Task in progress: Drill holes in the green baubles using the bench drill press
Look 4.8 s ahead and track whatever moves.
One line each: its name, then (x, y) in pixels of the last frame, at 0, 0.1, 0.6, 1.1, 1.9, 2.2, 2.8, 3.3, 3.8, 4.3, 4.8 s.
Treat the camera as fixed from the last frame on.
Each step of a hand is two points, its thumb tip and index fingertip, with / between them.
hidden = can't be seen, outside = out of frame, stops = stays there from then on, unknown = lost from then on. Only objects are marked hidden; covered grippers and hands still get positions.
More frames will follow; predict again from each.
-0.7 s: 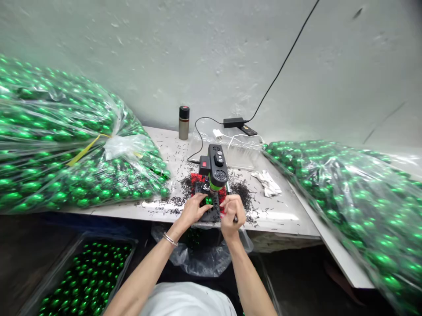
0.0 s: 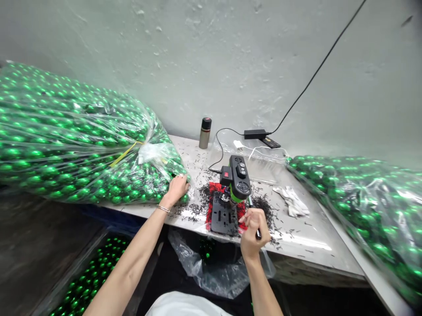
drill press feed lever with black grip: (258, 233) (257, 232) (257, 234) (267, 225) (259, 234) (249, 240) (250, 239) (259, 233) (257, 234) stops
shiny green bauble: hidden hidden (187, 178) (218, 206) (228, 210) (228, 209) (228, 211) (222, 251) hidden hidden hidden
shiny green bauble: hidden hidden hidden hidden hidden hidden hidden hidden hidden (198, 189) (217, 203)
left hand: (187, 183)/(187, 181) (189, 181)/(188, 179) (189, 181)/(188, 176) (218, 206)/(216, 203) (229, 216)/(227, 208) (229, 217)/(227, 209) (229, 215)/(227, 207) (201, 203)/(201, 195) (181, 180)/(181, 176) (199, 192)/(195, 186) (218, 206)/(213, 201)
right hand: (254, 214)/(244, 223) (253, 215)/(244, 222) (253, 217)/(244, 224) (258, 206)/(251, 217) (252, 217)/(246, 226) (248, 228)/(240, 233) (249, 223)/(241, 230) (254, 214)/(246, 225) (252, 216)/(244, 227) stops

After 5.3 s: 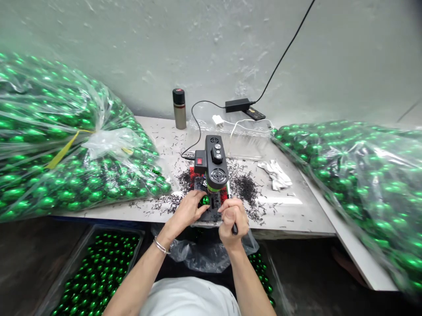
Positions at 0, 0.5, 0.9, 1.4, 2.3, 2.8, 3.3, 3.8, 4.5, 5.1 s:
drill press feed lever with black grip: (235, 228) (234, 228) (234, 229) (233, 229) (234, 229) (237, 224) (238, 225) (237, 226) (232, 229) (223, 226)
shiny green bauble: (205, 201) (206, 198) (206, 199) (208, 199) (207, 200) (199, 232) hidden hidden hidden hidden
shiny green bauble: hidden hidden hidden hidden hidden hidden (156, 170) (198, 200) (208, 200) (207, 201)
left hand: (207, 204)/(208, 195) (209, 202)/(207, 195) (207, 203)/(207, 195) (210, 204)/(209, 195) (212, 203)/(209, 195) (164, 181)/(169, 176) (165, 171)/(163, 167) (204, 200)/(205, 193) (211, 202)/(209, 194) (212, 201)/(209, 193)
right hand: (229, 210)/(223, 222) (228, 211)/(222, 220) (227, 213)/(222, 221) (227, 214)/(220, 221) (230, 211)/(224, 221) (233, 205)/(224, 218) (232, 206)/(223, 214) (231, 207)/(223, 216) (228, 213)/(221, 221) (223, 217)/(218, 221)

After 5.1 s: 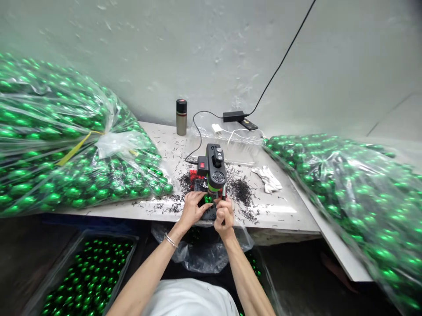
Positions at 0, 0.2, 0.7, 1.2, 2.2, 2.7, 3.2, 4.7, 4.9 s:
drill press feed lever with black grip: (224, 220) (235, 219) (238, 214) (237, 216) (235, 218) (232, 222) (229, 222) (237, 217) (236, 218)
shiny green bauble: (208, 199) (208, 201) (188, 263) hidden hidden hidden hidden hidden hidden
shiny green bauble: hidden hidden hidden (163, 170) (206, 200) (208, 199) (209, 199) hidden hidden
left hand: (211, 202)/(209, 194) (211, 201)/(209, 193) (178, 194)/(180, 187) (171, 168)/(168, 165) (209, 202)/(208, 195) (211, 202)/(209, 195) (211, 202)/(209, 196) (167, 181)/(167, 177) (176, 180)/(177, 175)
right hand: (224, 212)/(218, 217) (231, 203)/(223, 210) (234, 197)/(225, 205) (232, 199)/(225, 209) (230, 203)/(223, 214) (227, 207)/(221, 215) (226, 212)/(219, 216) (232, 199)/(224, 211) (232, 201)/(224, 212)

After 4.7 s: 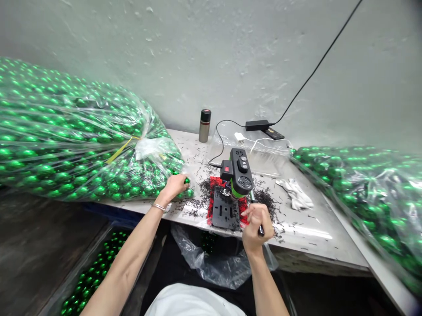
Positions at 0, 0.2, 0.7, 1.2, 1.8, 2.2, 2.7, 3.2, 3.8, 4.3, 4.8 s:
drill press feed lever with black grip: (260, 230) (260, 231) (259, 231) (257, 232) (253, 236) (253, 235) (260, 231) (259, 232) (257, 232) (258, 232) (269, 224)
shiny green bauble: (187, 181) (194, 183) (221, 204) (228, 207) (229, 206) (229, 207) (213, 257) hidden hidden hidden hidden
shiny green bauble: (189, 193) (189, 193) (189, 193) (189, 193) (189, 193) (189, 193) (189, 193) (190, 191) (192, 184) (212, 200) (217, 200)
left hand: (188, 185)/(188, 181) (197, 185)/(198, 180) (222, 207)/(220, 200) (228, 212)/(227, 203) (229, 211)/(228, 203) (229, 211)/(228, 203) (200, 205)/(203, 195) (189, 193)/(191, 187) (197, 186)/(195, 180) (214, 199)/(213, 197) (217, 197)/(215, 194)
right hand: (256, 210)/(246, 222) (255, 212)/(247, 223) (253, 213)/(245, 224) (253, 214)/(245, 224) (251, 224)/(241, 228) (251, 220)/(243, 227) (255, 213)/(247, 225) (255, 215)/(246, 226) (252, 215)/(245, 226) (253, 214)/(245, 225) (260, 203)/(252, 216)

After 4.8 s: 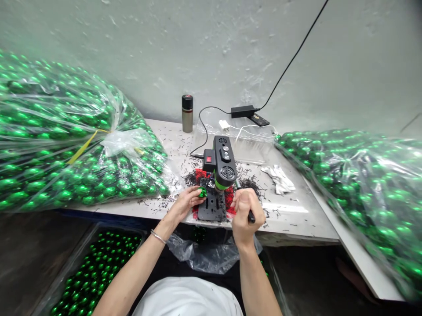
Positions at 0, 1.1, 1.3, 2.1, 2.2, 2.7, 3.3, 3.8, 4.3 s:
drill press feed lever with black grip: (251, 217) (236, 228) (236, 228) (246, 222) (245, 223) (244, 223) (242, 224) stops
shiny green bauble: (202, 193) (214, 200) (214, 201) (211, 233) (211, 239) hidden hidden hidden hidden
shiny green bauble: hidden hidden hidden hidden hidden hidden (192, 190) (211, 198) (213, 201)
left hand: (203, 190)/(201, 187) (217, 204)/(215, 195) (217, 204)/(215, 195) (212, 241)/(215, 224) (210, 238)/(211, 222) (159, 171)/(164, 170) (195, 190)/(196, 190) (213, 201)/(212, 193) (215, 203)/(213, 196)
right hand: (242, 196)/(235, 209) (233, 215)/(226, 221) (235, 217)/(226, 221) (241, 203)/(233, 216) (240, 203)/(232, 216) (239, 204)/(232, 217) (237, 206)/(230, 218) (236, 207)/(229, 218) (234, 208)/(229, 219)

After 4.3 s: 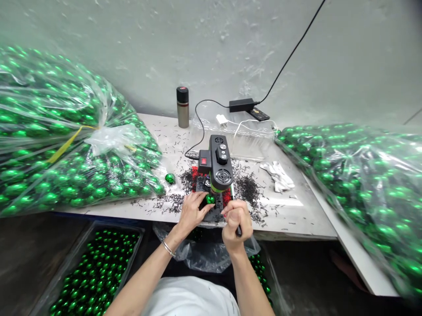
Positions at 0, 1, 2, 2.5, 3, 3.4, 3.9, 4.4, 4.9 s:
drill press feed lever with black grip: (239, 230) (232, 230) (240, 228) (240, 228) (241, 227) (240, 227) (238, 230) (233, 231) (247, 222)
shiny green bauble: (169, 179) (169, 179) (171, 174) (170, 172) (194, 195) (207, 197) (210, 200) stops
left hand: (212, 203)/(210, 195) (213, 202)/(211, 194) (172, 176)/(169, 175) (178, 175)/(175, 169) (196, 191)/(196, 185) (209, 201)/(207, 192) (214, 202)/(213, 194) (214, 202)/(212, 194) (214, 206)/(212, 196)
right hand: (232, 211)/(226, 222) (229, 216)/(223, 223) (236, 208)/(228, 222) (235, 208)/(227, 222) (235, 208)/(228, 221) (234, 209)/(226, 219) (233, 212)/(225, 221) (232, 219)/(223, 222) (238, 205)/(231, 217)

